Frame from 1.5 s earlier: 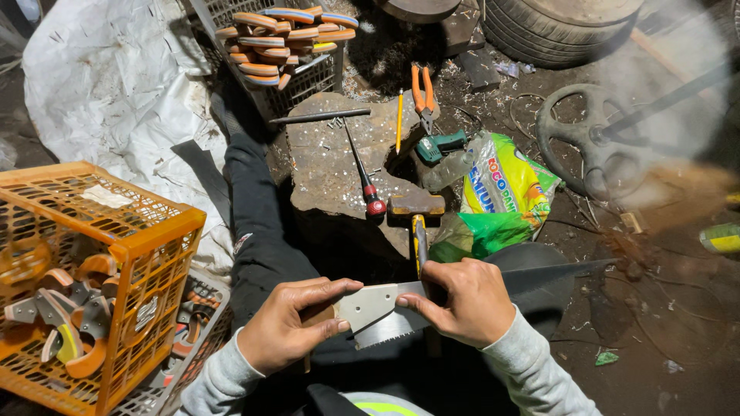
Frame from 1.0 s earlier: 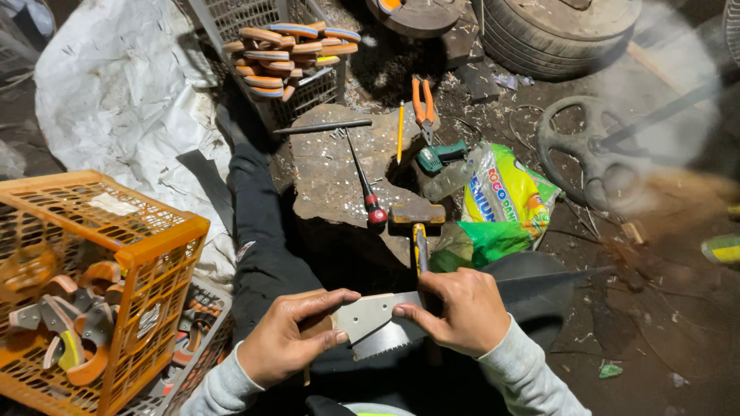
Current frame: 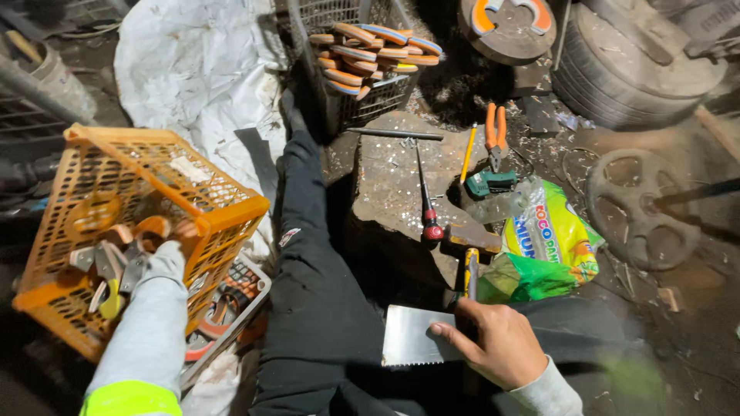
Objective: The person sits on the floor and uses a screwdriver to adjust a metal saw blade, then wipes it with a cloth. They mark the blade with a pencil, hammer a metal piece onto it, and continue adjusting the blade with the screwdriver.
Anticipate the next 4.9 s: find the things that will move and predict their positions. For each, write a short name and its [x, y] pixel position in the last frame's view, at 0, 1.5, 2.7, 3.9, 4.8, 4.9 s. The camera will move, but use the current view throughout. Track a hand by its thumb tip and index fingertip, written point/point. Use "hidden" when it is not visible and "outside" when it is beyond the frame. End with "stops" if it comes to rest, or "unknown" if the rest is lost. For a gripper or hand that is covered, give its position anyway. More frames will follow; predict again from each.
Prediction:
steel saw blade: [457, 337] [547, 344] [565, 333] [565, 326] [579, 334] [578, 330]
gray and orange saw handle: hidden [362, 289] [394, 328] [394, 329] [402, 340] [401, 338]
left hand: [198, 249]/[191, 244] [363, 283]/[378, 257] [393, 340]/[409, 302] [393, 340]/[411, 304] [398, 352]/[419, 314] [397, 348]/[418, 312]
right hand: [436, 329]/[460, 318] [436, 321]/[471, 317] [452, 331]/[482, 318] [453, 326]/[486, 320] [460, 337]/[490, 324] [460, 334]/[488, 319]

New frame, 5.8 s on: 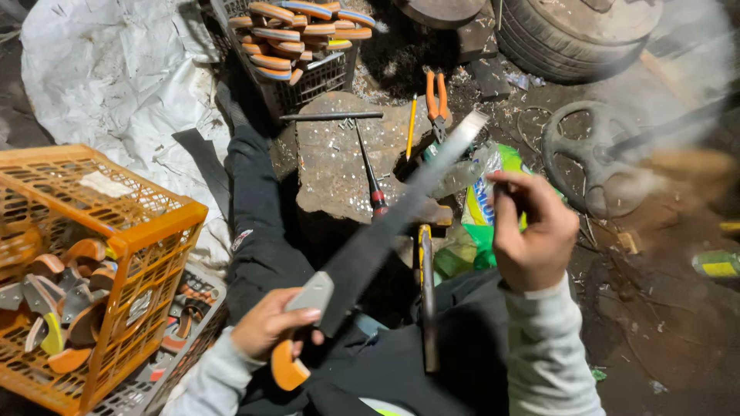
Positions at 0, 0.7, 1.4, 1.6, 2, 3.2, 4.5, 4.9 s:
steel saw blade: [395, 220] [366, 160] [420, 191] [419, 196] [435, 197] [441, 199] [426, 199] [429, 310]
gray and orange saw handle: [297, 318] [297, 284] [328, 293] [333, 295] [342, 304] [349, 300] [348, 295] [321, 326]
yellow pencil: [410, 127] [417, 122] [506, 229] [461, 252] [426, 259] [389, 278] [394, 321] [443, 288]
left hand: [316, 312]/[324, 309] [315, 272]/[323, 270] [339, 290]/[359, 278] [357, 296]/[366, 280] [363, 303]/[376, 285] [369, 304]/[383, 291] [365, 302]/[380, 279] [334, 346]/[364, 323]
right hand: [493, 190]/[491, 173] [417, 140]/[428, 136] [462, 242]/[465, 229] [427, 265]/[428, 251] [393, 267]/[398, 257] [376, 282]/[379, 267] [385, 309]/[372, 293] [440, 277]/[448, 262]

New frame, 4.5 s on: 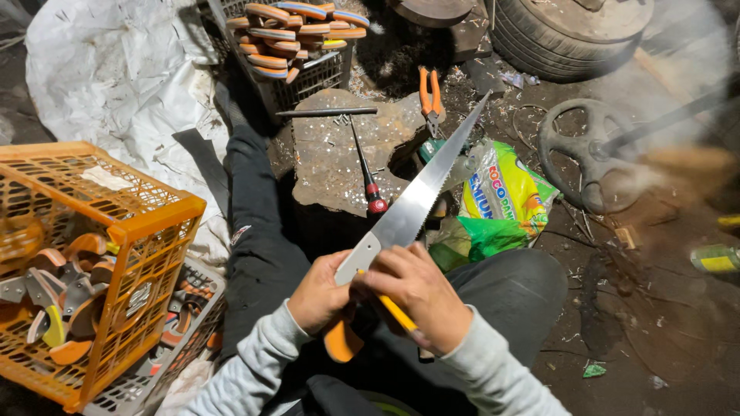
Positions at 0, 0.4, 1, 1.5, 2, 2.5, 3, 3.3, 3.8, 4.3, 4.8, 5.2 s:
steel saw blade: [424, 188] [426, 300] [471, 288] [460, 277] [338, 233] [307, 195] [320, 221] [317, 226] [340, 198] [320, 218] [300, 239] [300, 239]
gray and orange saw handle: [347, 283] [320, 313] [299, 135] [321, 138] stops
yellow pencil: [391, 306] [441, 276] [501, 284] [498, 281] [383, 283] [414, 137] [411, 118] [405, 124] stops
dark steel punch rod: [327, 112] [327, 112] [327, 112] [327, 112] [327, 112] [327, 112] [327, 112] [327, 112] [327, 112] [327, 112] [336, 116] [305, 120]
left hand: [363, 288]/[378, 267] [332, 331]/[362, 310] [304, 140]/[305, 121] [317, 150]/[318, 135] [352, 220]/[338, 203] [316, 205]/[283, 144] [324, 229]/[309, 184] [323, 231]/[311, 193] [343, 191]/[344, 167] [370, 161]/[377, 149] [352, 112]/[354, 101] [317, 122]/[307, 118]
right hand: [382, 295]/[370, 279] [437, 265]/[445, 250] [485, 262]/[500, 265] [480, 252]/[488, 256] [374, 265]/[379, 233] [414, 137]/[411, 118] [407, 134]/[406, 106] [429, 186]/[432, 166] [420, 266]/[421, 269] [425, 258]/[429, 264] [426, 256]/[428, 264] [424, 251]/[429, 262]

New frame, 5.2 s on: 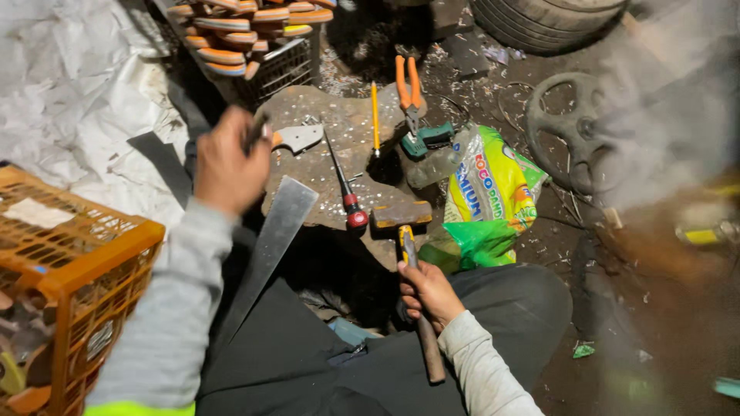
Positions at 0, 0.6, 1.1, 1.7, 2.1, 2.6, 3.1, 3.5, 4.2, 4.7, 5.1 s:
dark steel punch rod: [251, 138] [196, 232] [238, 148] [243, 152] stops
left hand: [266, 137]/[255, 132] [215, 218]/[219, 232] [209, 99]/[233, 144] [204, 102]/[225, 146] [208, 104]/[227, 148] [207, 104]/[227, 149] [217, 104]/[234, 150] [217, 104]/[235, 150] [216, 105]/[234, 152] [217, 105]/[236, 154] [225, 108]/[245, 155]

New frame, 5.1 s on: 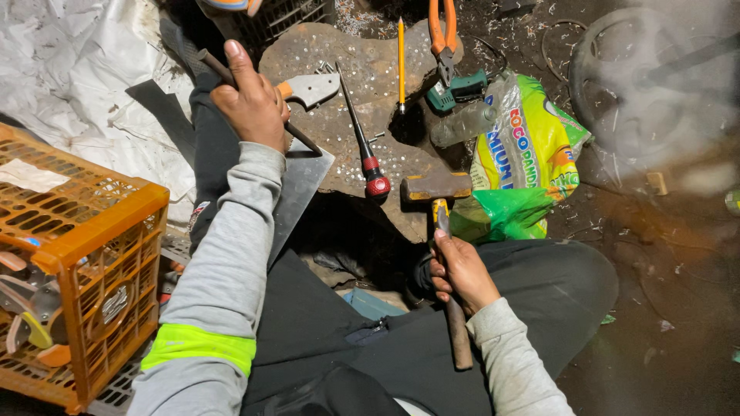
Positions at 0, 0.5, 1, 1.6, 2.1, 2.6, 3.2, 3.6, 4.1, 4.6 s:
small yellow sledgehammer: [442, 229] [441, 229] [487, 206] [395, 111] [454, 82] [456, 280] [448, 202] [381, 120] [413, 111] [444, 286]
dark steel punch rod: [261, 104] [271, 105] [308, 121] [311, 108] [314, 98] [290, 110] [315, 122] [307, 117] [297, 110] [248, 205]
left hand: [233, 47]/[257, 107] [261, 55]/[270, 86] [326, 85]/[329, 116] [345, 105]/[342, 117] [327, 89]/[330, 94] [304, 76]/[312, 108] [336, 92]/[330, 127] [336, 101]/[334, 115] [313, 77]/[318, 89] [266, 191]/[256, 195]
right hand: [439, 232]/[438, 255] [442, 231]/[435, 254] [468, 232]/[467, 218] [398, 134]/[422, 134] [452, 149]/[463, 144] [453, 292]/[445, 307] [440, 230]/[443, 225] [368, 134]/[396, 124] [402, 148]/[420, 148] [440, 296]/[441, 305]

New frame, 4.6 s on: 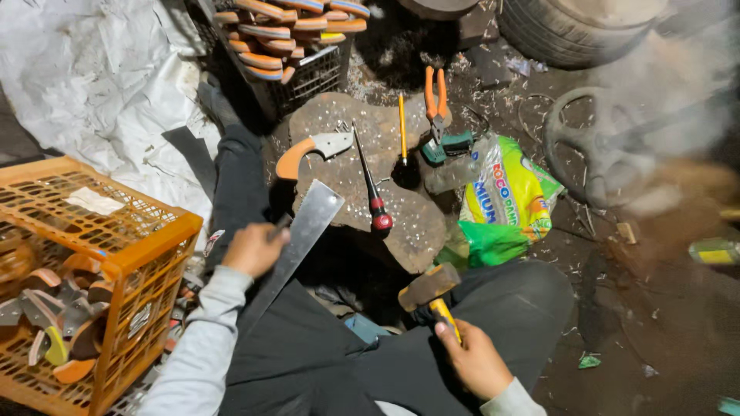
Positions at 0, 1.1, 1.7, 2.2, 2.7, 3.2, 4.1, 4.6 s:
steel saw blade: [293, 248] [293, 248] [293, 248] [293, 248] [293, 248] [293, 248] [293, 233] [277, 231]
small yellow sledgehammer: [444, 317] [436, 318] [437, 314] [396, 173] [456, 119] [454, 299] [369, 216] [384, 230]
dark steel punch rod: [271, 235] [286, 170] [317, 150] [325, 160] [333, 170] [260, 184] [220, 274] [220, 274]
left hand: [288, 223]/[278, 226] [295, 137]/[298, 170] [328, 128]/[332, 152] [354, 149]/[350, 170] [356, 153]/[356, 166] [274, 177]/[275, 190] [285, 255]/[299, 234] [285, 258]/[301, 220]
right hand: [440, 324]/[441, 335] [430, 328]/[445, 341] [433, 321]/[443, 336] [393, 194]/[413, 192] [391, 191]/[408, 187] [446, 306]/[444, 319] [360, 233]/[370, 224] [377, 237]/[384, 242]

